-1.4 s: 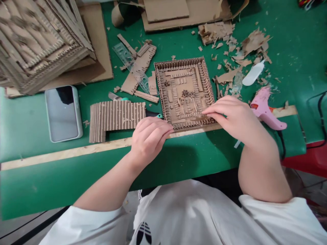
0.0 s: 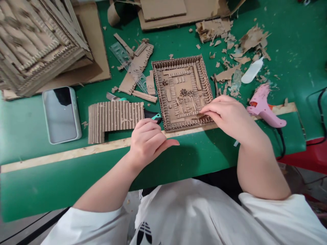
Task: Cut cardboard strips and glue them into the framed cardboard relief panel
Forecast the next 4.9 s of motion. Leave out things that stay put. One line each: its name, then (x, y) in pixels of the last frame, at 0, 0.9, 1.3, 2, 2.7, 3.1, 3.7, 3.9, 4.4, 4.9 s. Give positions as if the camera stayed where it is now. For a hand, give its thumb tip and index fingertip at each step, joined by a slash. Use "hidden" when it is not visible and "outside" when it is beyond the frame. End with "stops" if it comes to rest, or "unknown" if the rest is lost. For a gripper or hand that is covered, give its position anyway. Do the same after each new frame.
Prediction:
tiny cardboard scrap: (200, 116) (203, 112) (198, 117) (196, 118) (195, 117) (195, 115) (236, 87) (233, 87) hidden hidden
left hand: (179, 143)/(161, 145) (169, 134)/(176, 132) (168, 132)/(179, 128) (173, 135)/(176, 135) (169, 133)/(176, 134) (174, 136)/(176, 137) (158, 121)/(159, 121) (155, 118)/(156, 116) (152, 121)/(150, 120) (169, 131)/(174, 126)
right hand: (209, 111)/(201, 113) (207, 108)/(205, 108) (199, 115)/(198, 115) (198, 115)/(198, 116) (197, 115)/(197, 116) (198, 112)/(199, 113) (239, 88)/(237, 86) (237, 88)/(236, 85) (224, 94)/(224, 90) (183, 131)/(178, 127)

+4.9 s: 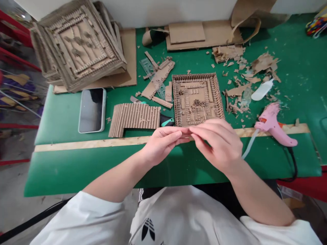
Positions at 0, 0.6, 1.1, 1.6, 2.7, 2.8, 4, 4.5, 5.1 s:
left hand: (183, 133)/(187, 130) (183, 138)/(194, 131) (184, 139)/(194, 131) (183, 139)/(195, 131) (183, 140)/(195, 131) (183, 140)/(195, 130) (179, 136)/(194, 132) (177, 133)/(194, 133) (174, 132)/(194, 134)
right hand: (195, 135)/(192, 130) (196, 133)/(196, 132) (195, 133)/(195, 132) (196, 132)/(198, 132) (198, 132)/(199, 132) (197, 132)/(199, 132) (197, 133)/(198, 133) (196, 135)/(196, 132) (199, 133)/(200, 132)

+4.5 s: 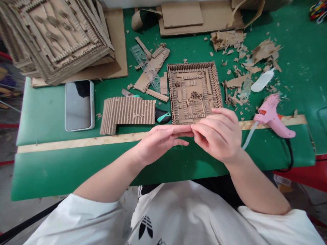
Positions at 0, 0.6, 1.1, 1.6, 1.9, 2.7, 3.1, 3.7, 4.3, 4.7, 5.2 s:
pink hot glue gun: (270, 112) (270, 112) (270, 112) (270, 112) (270, 112) (279, 114) (298, 111) outside outside outside (322, 102)
left hand: (174, 128)/(192, 128) (171, 127)/(192, 129) (183, 148)/(195, 124) (185, 137)/(193, 121) (196, 142)/(192, 120) (223, 144)/(228, 138) (218, 149)/(215, 140) (219, 147)/(217, 138) (219, 147)/(217, 142) (222, 143)/(213, 134) (222, 150)/(217, 132)
right hand: (194, 129)/(195, 127) (197, 127)/(199, 127) (199, 126)/(198, 125) (210, 118)/(206, 121) (226, 112)/(219, 115) (272, 128)/(275, 119) (302, 126)/(295, 112) outside outside/(318, 119) (316, 132)/(318, 117) (303, 117)/(300, 106)

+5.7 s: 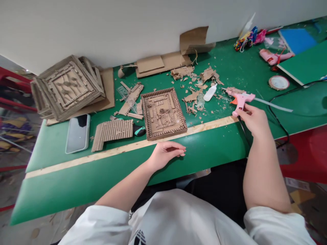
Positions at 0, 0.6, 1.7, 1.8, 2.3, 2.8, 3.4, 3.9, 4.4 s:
narrow cardboard strip: (135, 116) (135, 116) (135, 116) (135, 116) (135, 116) (135, 116) (138, 117) (137, 118) (129, 108)
left hand: (185, 152)/(184, 150) (154, 131)/(154, 124) (102, 96)/(109, 92) (101, 98)/(110, 93) (110, 100)/(114, 90) (123, 107)/(125, 104) (133, 116)/(134, 114) (132, 115)/(135, 115) (122, 108)/(128, 109)
right hand: (235, 112)/(236, 108) (216, 100)/(215, 99) (198, 101)/(197, 97) (198, 102)/(197, 98) (184, 106)/(185, 103) (181, 114)/(180, 105) (180, 110)/(181, 101) (182, 108)/(182, 100) (200, 99)/(199, 95)

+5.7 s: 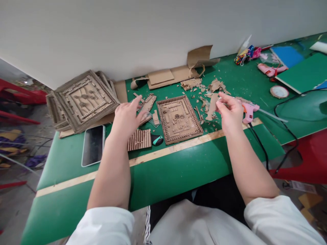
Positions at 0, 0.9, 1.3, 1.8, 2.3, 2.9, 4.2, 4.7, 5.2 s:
torn brown cardboard liner piece: (213, 105) (193, 120) (192, 119) (193, 117) (193, 124) (191, 123) (194, 124) (193, 127) (190, 125)
left hand: (146, 111)/(143, 98) (190, 118)/(195, 116) (191, 118)/(193, 117) (193, 122)/(195, 106) (193, 121)/(196, 111) (191, 118)/(192, 115) (192, 121)/(190, 119) (193, 120)/(192, 116) (190, 115)/(188, 109)
right hand: (218, 101)/(217, 93) (196, 119)/(193, 118) (194, 120)/(190, 115) (197, 116)/(193, 113) (197, 116)/(193, 115) (194, 120)/(191, 115) (194, 117)/(189, 113) (192, 116)/(191, 114) (193, 120)/(190, 118)

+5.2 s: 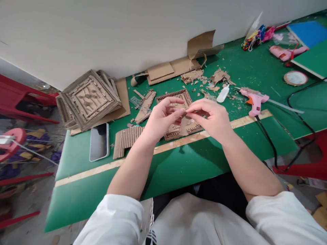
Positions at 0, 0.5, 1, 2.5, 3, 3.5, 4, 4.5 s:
torn brown cardboard liner piece: (185, 120) (188, 110) (184, 110) (183, 110) (183, 109) (187, 106) (215, 90) (212, 99)
left hand: (185, 110)/(184, 104) (185, 113)/(184, 109) (185, 115)/(184, 104) (184, 115)/(182, 93) (185, 115)/(183, 92) (182, 118)/(185, 101) (173, 115)/(176, 112) (142, 106)/(143, 106)
right hand: (188, 115)/(186, 113) (197, 100)/(192, 96) (187, 111)/(186, 108) (186, 114)/(184, 105) (186, 114)/(184, 109) (190, 109)/(186, 104) (218, 93)/(215, 89) (205, 116)/(200, 114)

